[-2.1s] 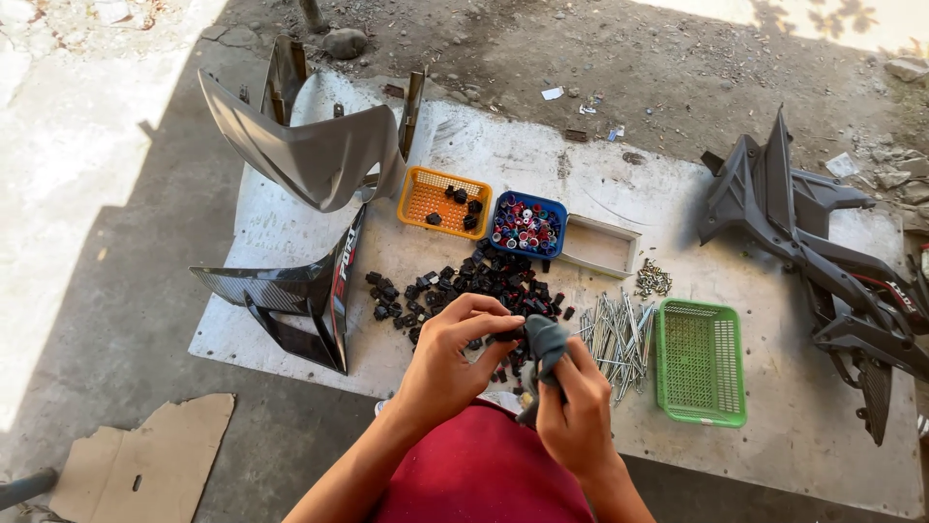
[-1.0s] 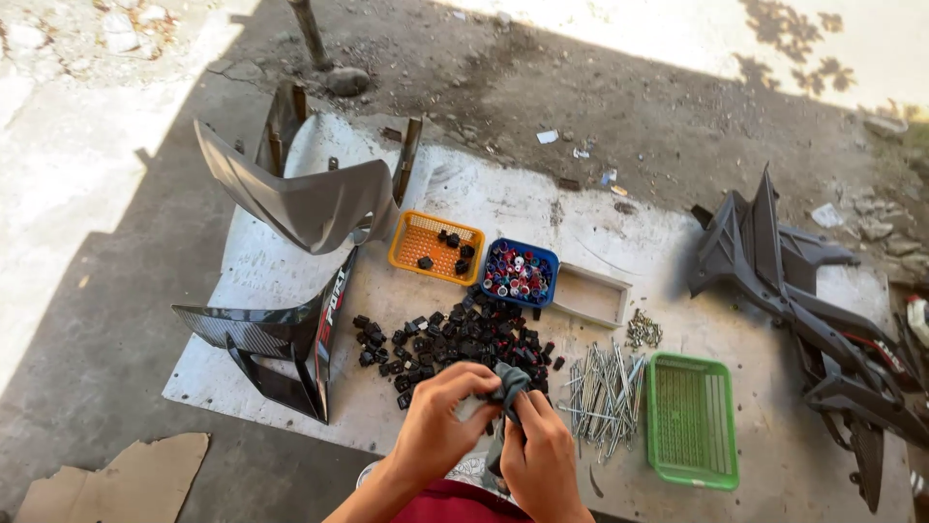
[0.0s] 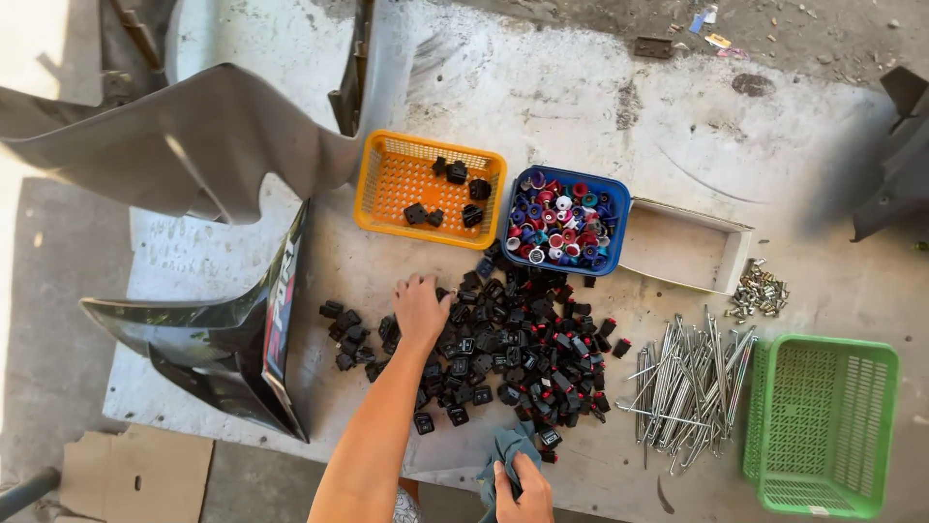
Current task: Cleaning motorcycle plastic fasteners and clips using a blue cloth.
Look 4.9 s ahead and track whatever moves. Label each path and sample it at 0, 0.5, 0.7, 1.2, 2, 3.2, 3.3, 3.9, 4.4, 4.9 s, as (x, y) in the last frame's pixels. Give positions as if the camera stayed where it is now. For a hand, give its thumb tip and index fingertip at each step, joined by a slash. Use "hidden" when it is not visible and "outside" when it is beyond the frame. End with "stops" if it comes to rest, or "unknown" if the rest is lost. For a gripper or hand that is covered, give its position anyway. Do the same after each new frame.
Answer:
blue cloth: (509, 455) (520, 465) (501, 497) outside outside outside outside outside outside outside
black plastic clip: hidden (456, 389) (460, 478) hidden hidden hidden outside hidden hidden outside
left hand: (448, 295)/(431, 284) (455, 365)/(469, 376) (437, 457)/(492, 458) outside outside outside outside outside outside outside
right hand: (499, 472)/(500, 449) (507, 493)/(515, 447) outside outside outside outside outside outside outside outside

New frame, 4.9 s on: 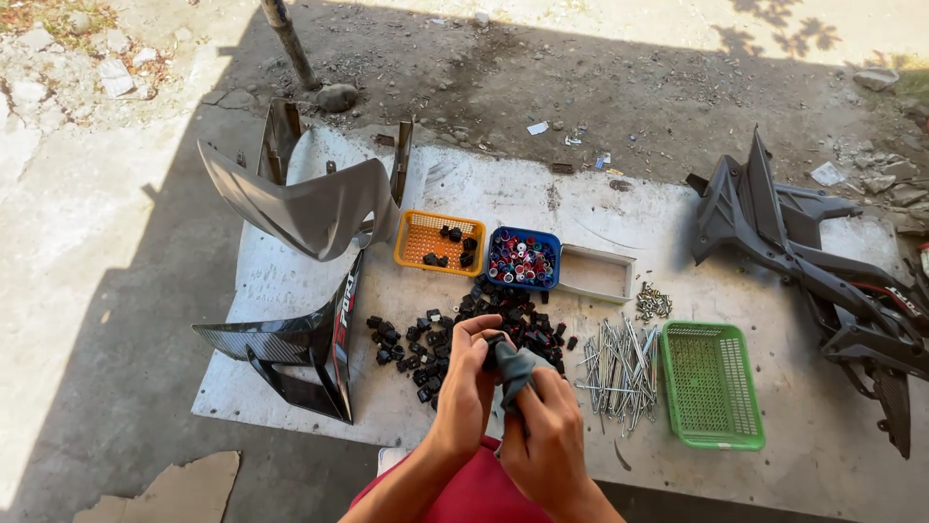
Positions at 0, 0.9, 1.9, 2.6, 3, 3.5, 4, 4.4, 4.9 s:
blue cloth: (517, 369) (505, 372) (537, 354) (527, 357) (525, 355) (535, 337) (525, 354) (533, 341) (525, 349)
black plastic clip: (492, 352) (490, 329) (506, 334) (499, 328) (498, 325) (513, 335) stops
left hand: (478, 344)/(498, 319) (470, 327)/(489, 308) (495, 335)/(507, 312) (509, 347)/(502, 309) (508, 346)/(498, 307) (504, 347)/(499, 344) (501, 345)/(504, 320) (509, 348)/(512, 321) (507, 340)/(511, 317)
right hand: (511, 409)/(500, 391) (501, 409)/(491, 391) (523, 377)/(513, 352) (515, 391)/(504, 366) (512, 391)/(505, 362) (526, 370)/(520, 344) (523, 389)/(511, 368) (525, 373)/(517, 345) (520, 385)/(508, 357)

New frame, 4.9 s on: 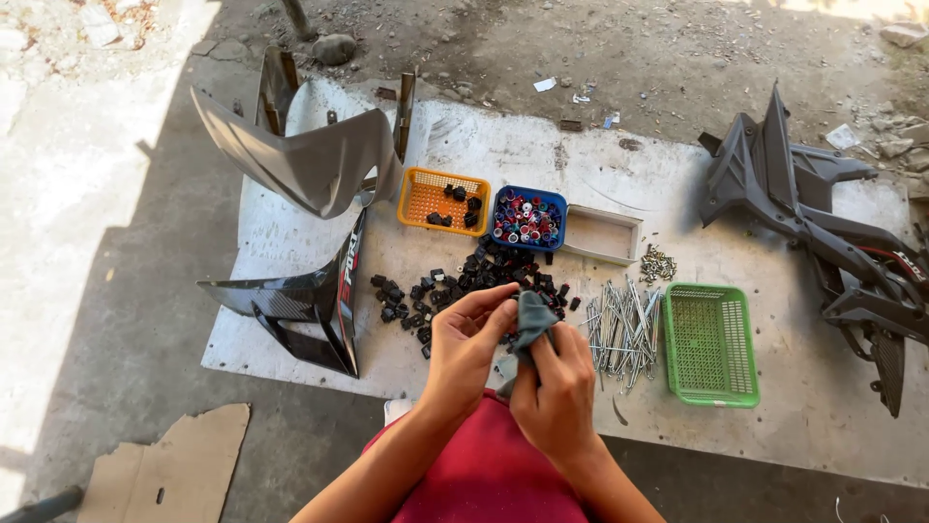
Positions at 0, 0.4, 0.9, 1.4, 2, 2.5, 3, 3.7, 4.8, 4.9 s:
blue cloth: (533, 320) (541, 313) (521, 329) (534, 331) (521, 333) (528, 318) (517, 332) (520, 328) (530, 361) (531, 348)
black plastic clip: (518, 298) (522, 302) (510, 287) (517, 294) (495, 300) (507, 304) (511, 297) (499, 300) (507, 301) (512, 308)
left hand: (514, 310)/(518, 286) (519, 314)/(525, 292) (495, 291)/(502, 275) (499, 301)/(503, 295) (502, 305)/(494, 283) (489, 297)/(507, 290) (496, 300)/(504, 287) (470, 290)/(498, 289) (475, 286)/(501, 282) (484, 292)/(513, 294)
right hand: (527, 356)/(514, 328) (533, 348)/(524, 325) (517, 370)/(504, 344) (524, 360)/(516, 342) (515, 368)/(501, 354) (524, 353)/(513, 339) (512, 365)/(500, 343) (518, 357)/(509, 341) (522, 379)/(518, 378) (524, 371)/(515, 349)

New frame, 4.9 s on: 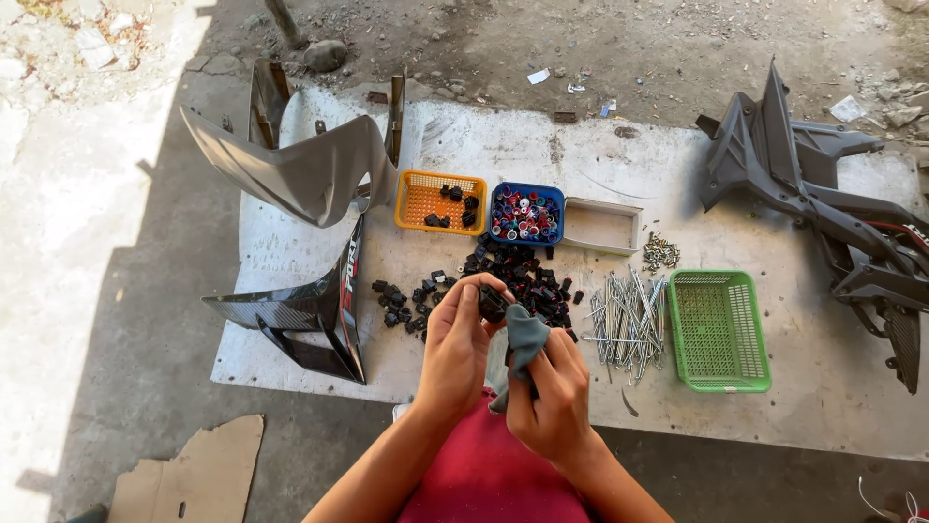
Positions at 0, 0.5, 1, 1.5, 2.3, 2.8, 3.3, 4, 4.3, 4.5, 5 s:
blue cloth: (521, 341) (521, 340) (517, 342) (519, 313) (488, 337) (487, 339) (497, 303) (521, 305) (544, 281) (553, 273) (563, 269)
black plastic clip: (492, 304) (488, 309) (488, 316) (497, 300) (425, 201) (464, 194) stops
black and white plastic clip: (438, 276) (438, 276) (438, 276) (438, 276) (438, 276) (443, 280) (472, 257) (512, 235) (518, 215) (526, 220) (540, 240)
left hand: (471, 287)/(501, 288) (470, 289)/(505, 301) (469, 291)/(484, 282) (486, 305)/(497, 290) (431, 224)/(428, 233) (443, 296)/(445, 274) (463, 273)/(470, 263) (509, 270)/(506, 245) (520, 259)/(508, 230) (532, 269)/(512, 244) (542, 287)/(526, 262)
right hand: (516, 365)/(504, 343) (516, 367)/(504, 351) (508, 367)/(504, 357) (512, 349)/(501, 324) (500, 333)/(498, 328) (497, 336)/(494, 333) (499, 309)/(495, 293) (519, 330)/(509, 301) (532, 311)/(521, 296) (536, 310)/(524, 289) (540, 296)/(534, 259)

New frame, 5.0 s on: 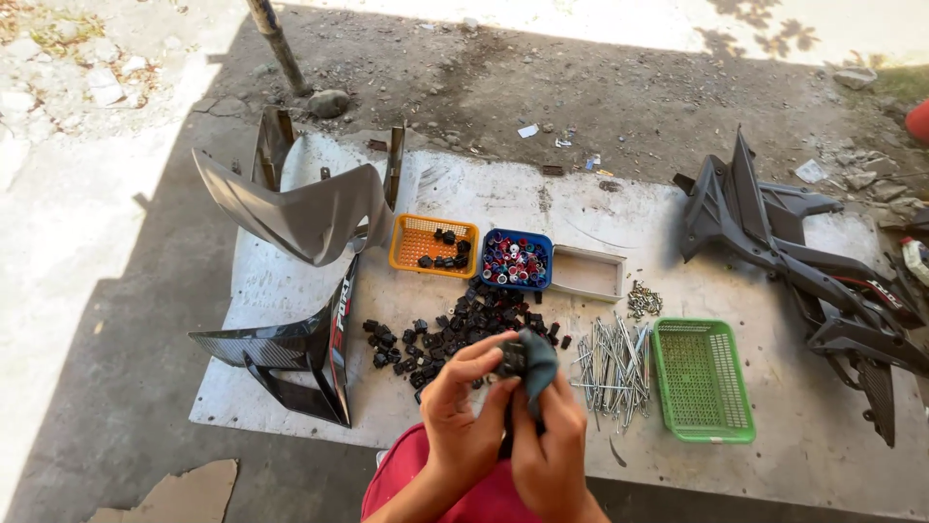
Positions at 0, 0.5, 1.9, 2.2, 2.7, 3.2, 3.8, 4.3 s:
blue cloth: (537, 369) (546, 379) (519, 359) (532, 356) (532, 360) stops
black and white plastic clip: (512, 357) (510, 357) (497, 338) (506, 345) (507, 353) (502, 327) (511, 341) (508, 325)
left hand: (516, 385)/(501, 365) (495, 366)/(503, 336) (496, 350)/(493, 339) (501, 348)/(504, 339) (506, 356)/(506, 349) (497, 349)/(483, 337) (512, 369)/(501, 354) (508, 351)/(496, 334)
right hand: (515, 396)/(509, 358) (529, 401)/(513, 383) (526, 399)/(508, 373) (529, 388)/(514, 373) (535, 396)/(518, 372) (520, 405)/(503, 385) (525, 399)/(509, 370) (517, 401)/(504, 372)

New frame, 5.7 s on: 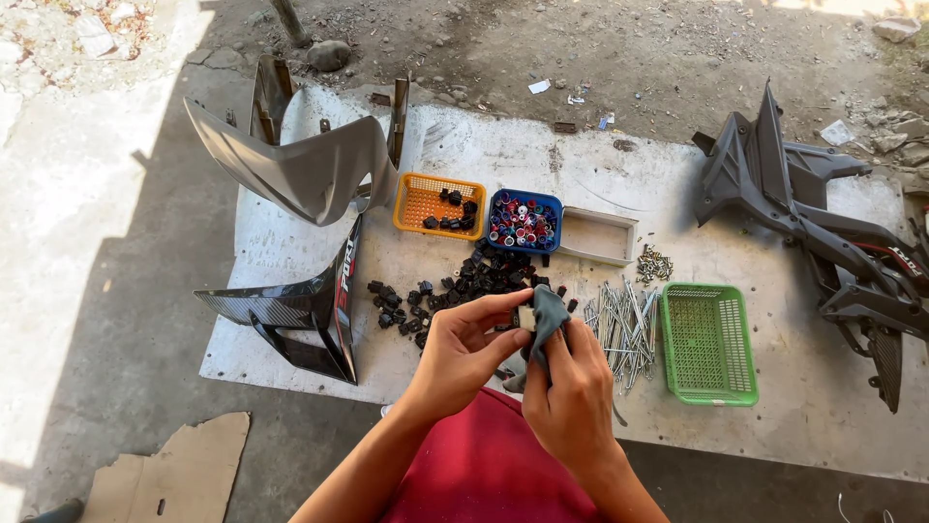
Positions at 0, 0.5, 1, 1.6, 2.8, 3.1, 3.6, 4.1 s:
blue cloth: (546, 321) (546, 331) (527, 353) (543, 336) (550, 340) (553, 343) (532, 365) (546, 350)
black and white plastic clip: (525, 317) (523, 315) (506, 295) (521, 314) (521, 325) (528, 341) (517, 339) (520, 338)
left hand: (525, 341)/(534, 295) (523, 340)/(524, 287) (509, 318)/(506, 276) (522, 340)/(534, 292) (534, 359)/(533, 305) (531, 376)/(546, 321) (517, 374)/(535, 300) (518, 367)/(532, 316)
right hand: (537, 354)/(530, 325) (535, 362)/(525, 341) (523, 387)/(508, 367) (538, 369)/(525, 347) (538, 373)/(523, 336) (545, 370)/(529, 345) (542, 397)/(511, 365) (544, 372)/(535, 362)

